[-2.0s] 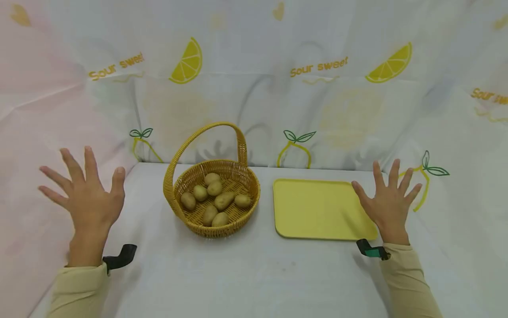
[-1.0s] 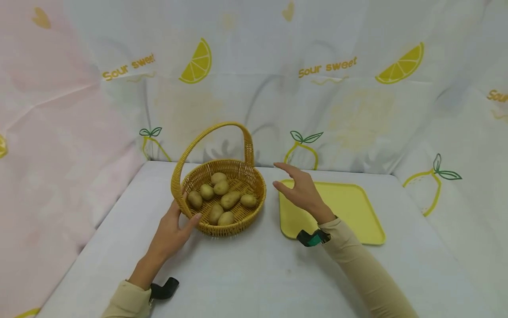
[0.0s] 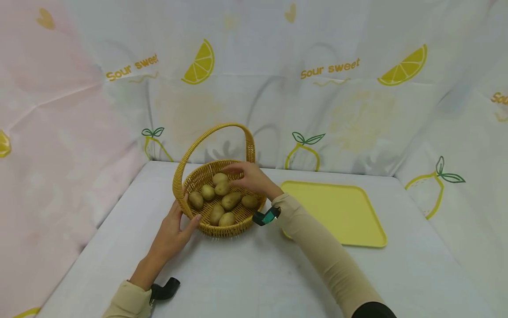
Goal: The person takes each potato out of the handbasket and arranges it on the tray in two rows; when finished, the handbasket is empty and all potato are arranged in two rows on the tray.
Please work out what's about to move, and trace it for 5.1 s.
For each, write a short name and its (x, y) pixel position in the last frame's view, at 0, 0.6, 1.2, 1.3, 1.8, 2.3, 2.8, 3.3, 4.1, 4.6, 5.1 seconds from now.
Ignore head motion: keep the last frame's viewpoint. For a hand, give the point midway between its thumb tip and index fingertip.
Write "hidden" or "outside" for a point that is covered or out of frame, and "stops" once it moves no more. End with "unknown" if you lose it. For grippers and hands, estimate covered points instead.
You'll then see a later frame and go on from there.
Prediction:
small yellow-brown potato: (222, 188) (222, 188) (222, 189) (222, 189) (224, 186) (228, 183) (236, 178) (247, 176) (268, 179) (281, 177) (289, 181)
right hand: (221, 178) (215, 183) (216, 189) (216, 188) (216, 186) (220, 183) (229, 178) (241, 175) (262, 179) (275, 176) (283, 180)

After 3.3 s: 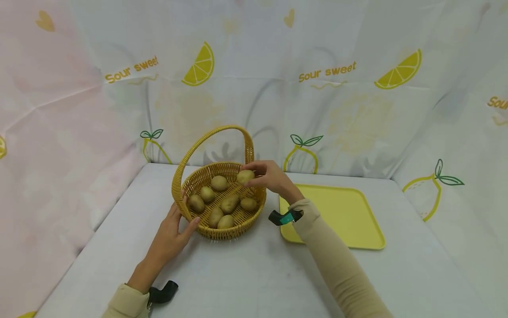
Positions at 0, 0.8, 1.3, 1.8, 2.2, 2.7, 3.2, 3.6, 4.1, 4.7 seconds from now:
small yellow-brown potato: (245, 178) (266, 181) (279, 178) (287, 183) (290, 187) (290, 191) stops
right hand: (239, 177) (260, 180) (274, 178) (282, 182) (285, 186) (285, 191) (284, 192) (284, 192) (284, 192) (275, 173)

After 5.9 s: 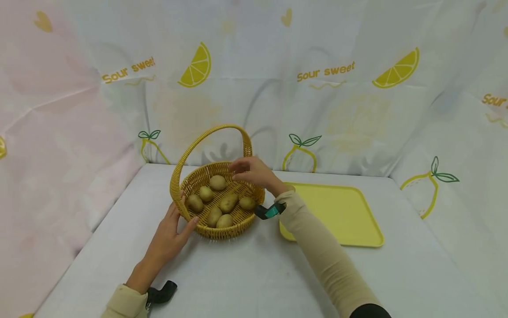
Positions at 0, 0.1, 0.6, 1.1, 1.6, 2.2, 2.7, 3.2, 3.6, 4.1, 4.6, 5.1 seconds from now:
small yellow-brown potato: (206, 193) (206, 193) (206, 193) (206, 193) (206, 196) (208, 197) (209, 187) (212, 183) (218, 182) (229, 178) (238, 178) (249, 178)
right hand: (226, 174) (223, 175) (210, 180) (201, 187) (201, 194) (200, 197) (200, 189) (203, 184) (210, 181) (221, 177) (232, 178) (243, 178)

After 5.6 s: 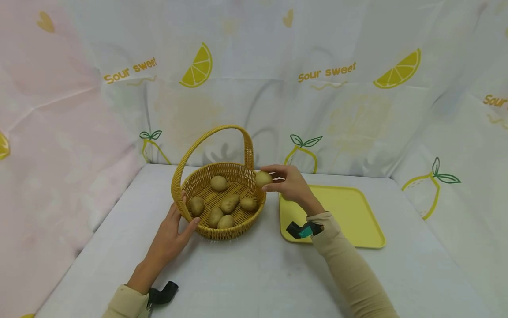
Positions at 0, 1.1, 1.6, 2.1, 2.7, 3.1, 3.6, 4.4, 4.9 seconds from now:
small yellow-brown potato: (264, 179) (299, 182) (306, 184) (307, 190) stops
right hand: (257, 180) (293, 182) (300, 184) (302, 189) (302, 193) (302, 192) (300, 181) (254, 172) (228, 188)

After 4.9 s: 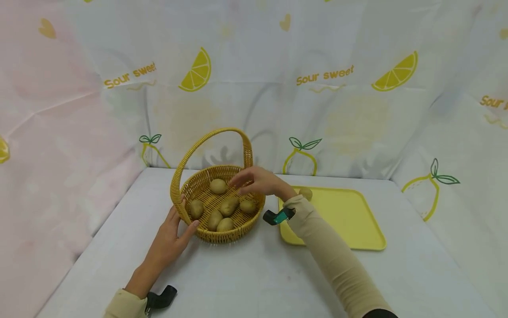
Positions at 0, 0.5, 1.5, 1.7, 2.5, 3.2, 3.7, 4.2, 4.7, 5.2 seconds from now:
oval yellow-brown potato: (214, 219) (214, 219) (210, 212) (213, 209) (211, 204) (221, 192) (228, 189) (238, 191) (247, 192) (266, 185)
right hand: (228, 190) (213, 203) (201, 212) (203, 211) (207, 205) (215, 193) (222, 191) (232, 193) (243, 193) (261, 187)

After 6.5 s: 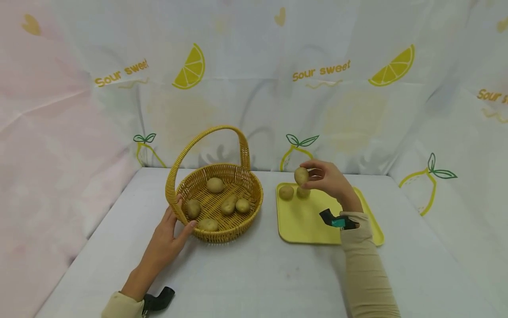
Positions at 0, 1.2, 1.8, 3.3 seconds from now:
oval yellow-brown potato: (301, 176) (322, 180) (320, 187) (319, 193)
right hand: (297, 177) (319, 179) (317, 188) (317, 188)

